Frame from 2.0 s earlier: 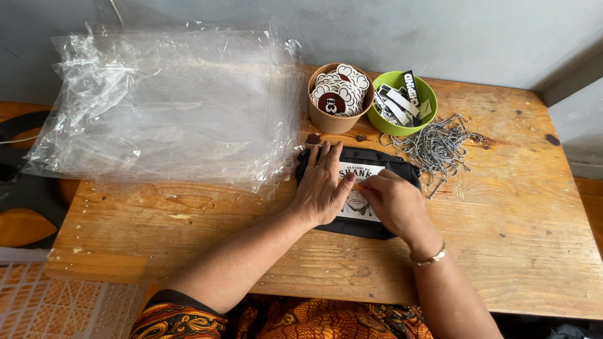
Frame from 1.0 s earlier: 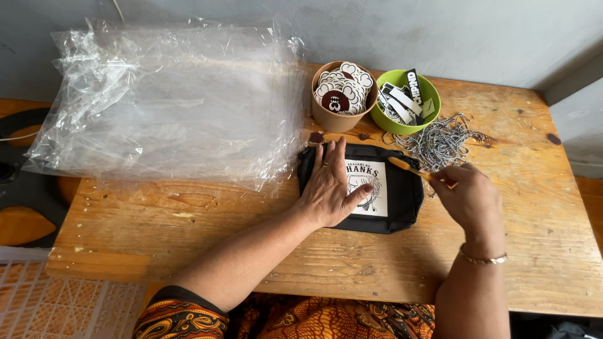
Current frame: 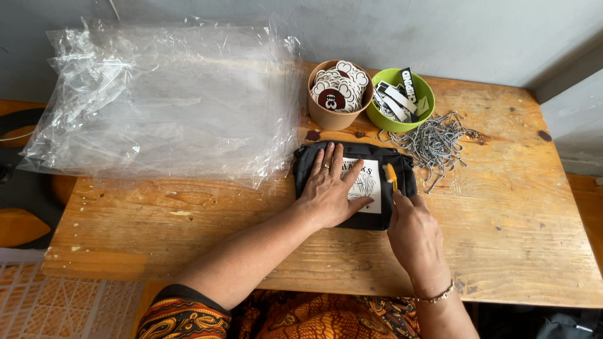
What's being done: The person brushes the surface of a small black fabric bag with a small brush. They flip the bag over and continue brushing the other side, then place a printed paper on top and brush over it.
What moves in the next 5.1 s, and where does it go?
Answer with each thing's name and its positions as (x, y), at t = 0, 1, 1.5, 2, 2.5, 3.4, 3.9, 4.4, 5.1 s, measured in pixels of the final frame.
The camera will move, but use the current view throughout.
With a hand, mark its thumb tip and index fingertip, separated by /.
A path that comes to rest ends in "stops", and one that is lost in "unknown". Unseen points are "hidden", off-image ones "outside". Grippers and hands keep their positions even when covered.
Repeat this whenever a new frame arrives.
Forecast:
orange toothbrush: (395, 188) (400, 182) (385, 193) (348, 209) (404, 196) (345, 157) (421, 151) (433, 158) (370, 159)
left hand: (374, 199)/(361, 162) (372, 201)/(364, 160) (359, 138)/(352, 164) (336, 147)/(345, 147) (339, 149)/(348, 142) (372, 190)/(366, 171) (368, 190)/(342, 134) (372, 193)/(343, 138) (374, 197)/(341, 137)
right hand: (397, 209)/(394, 194) (400, 200)/(400, 187) (391, 213)/(390, 196) (352, 207)/(347, 206) (419, 202)/(412, 195) (360, 165)/(354, 159) (432, 158)/(426, 147) (451, 165)/(446, 159) (379, 165)/(372, 158)

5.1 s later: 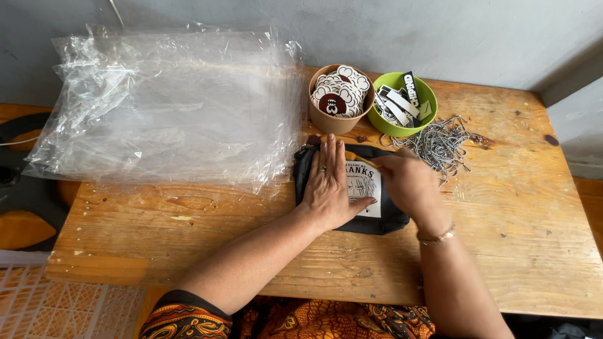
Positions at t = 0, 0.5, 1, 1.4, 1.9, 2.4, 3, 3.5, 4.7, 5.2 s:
orange toothbrush: (371, 164) (363, 165) (370, 165) (383, 158) (375, 175) (434, 171) (420, 168) (370, 213) (369, 172) (350, 211)
left hand: (374, 202)/(341, 142) (374, 202)/(343, 141) (373, 204)/(345, 145) (372, 204)/(344, 145) (365, 171)/(325, 125) (358, 178)/(340, 139) (355, 169)/(330, 130) (359, 169)/(331, 130) (361, 162)/(341, 136) (360, 158)/(343, 137)
right hand: (380, 170)/(373, 162) (367, 169)/(361, 163) (374, 171)/(369, 166) (386, 167)/(378, 161) (390, 183)/(384, 175) (451, 180)/(446, 174) (428, 178)/(425, 167) (379, 212)/(371, 212) (375, 179)/(371, 172) (357, 214)/(350, 212)

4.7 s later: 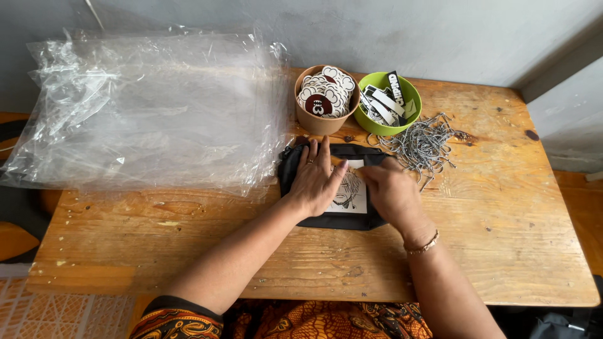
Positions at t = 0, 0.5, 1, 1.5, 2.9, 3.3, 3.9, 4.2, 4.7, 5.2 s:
orange toothbrush: (358, 172) (340, 212) (369, 170) (342, 155) (387, 167) (357, 213) (415, 168) (373, 169) (406, 168) (409, 164)
left hand: (349, 162)/(329, 137) (348, 159)/(331, 138) (358, 198)/(366, 184) (359, 193)/(357, 185) (355, 182)/(334, 141) (342, 167)/(325, 136) (361, 192)/(340, 152) (362, 193)/(337, 148) (360, 195)/(346, 158) (361, 197)/(341, 153)
right hand: (364, 179)/(359, 173) (347, 214)/(340, 213) (385, 179)/(375, 167) (355, 161)/(350, 155) (403, 171)/(399, 163) (372, 211)/(365, 212) (434, 174)/(423, 169) (384, 176)/(377, 171) (421, 175)/(414, 168) (423, 172)/(418, 163)

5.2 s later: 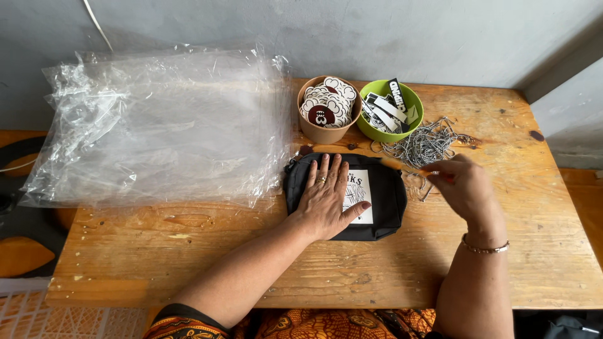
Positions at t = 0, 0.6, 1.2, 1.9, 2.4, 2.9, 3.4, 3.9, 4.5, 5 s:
black fabric pouch with white print: (345, 196) (345, 196) (346, 198) (344, 202) (345, 204) (343, 209) (344, 208) (342, 205) (345, 208) (345, 214)
orange toothbrush: (415, 170) (402, 197) (383, 190) (367, 181) (387, 161) (340, 155) stops
left hand: (367, 205)/(346, 161) (372, 217)/(345, 166) (376, 226)/(344, 168) (376, 234)/(338, 165) (375, 232)/(344, 175) (376, 232)/(344, 180) (366, 220)/(342, 173) (367, 217)/(339, 171) (366, 212)/(340, 175) (335, 180)/(326, 174)
right hand: (429, 178)/(423, 168) (415, 198)/(406, 191) (398, 190)/(393, 182) (372, 185)/(366, 180) (403, 168)/(391, 159) (352, 161)/(346, 152) (355, 202)/(378, 174) (347, 203)/(368, 175) (388, 188)/(390, 174) (380, 186)/(390, 177)

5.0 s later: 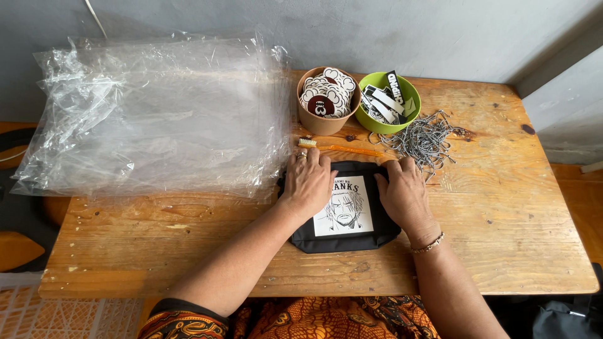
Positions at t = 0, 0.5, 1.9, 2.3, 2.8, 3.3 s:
left hand: (333, 171)/(323, 165) (340, 172)/(328, 167) (346, 175)/(332, 168) (344, 173)/(334, 168) (342, 177)/(342, 169) (351, 164)/(353, 160)
right hand: (377, 177)/(385, 169) (364, 178)/(374, 170) (367, 182)/(376, 169) (367, 178)/(376, 167) (362, 175)/(372, 164) (361, 174)/(373, 165)

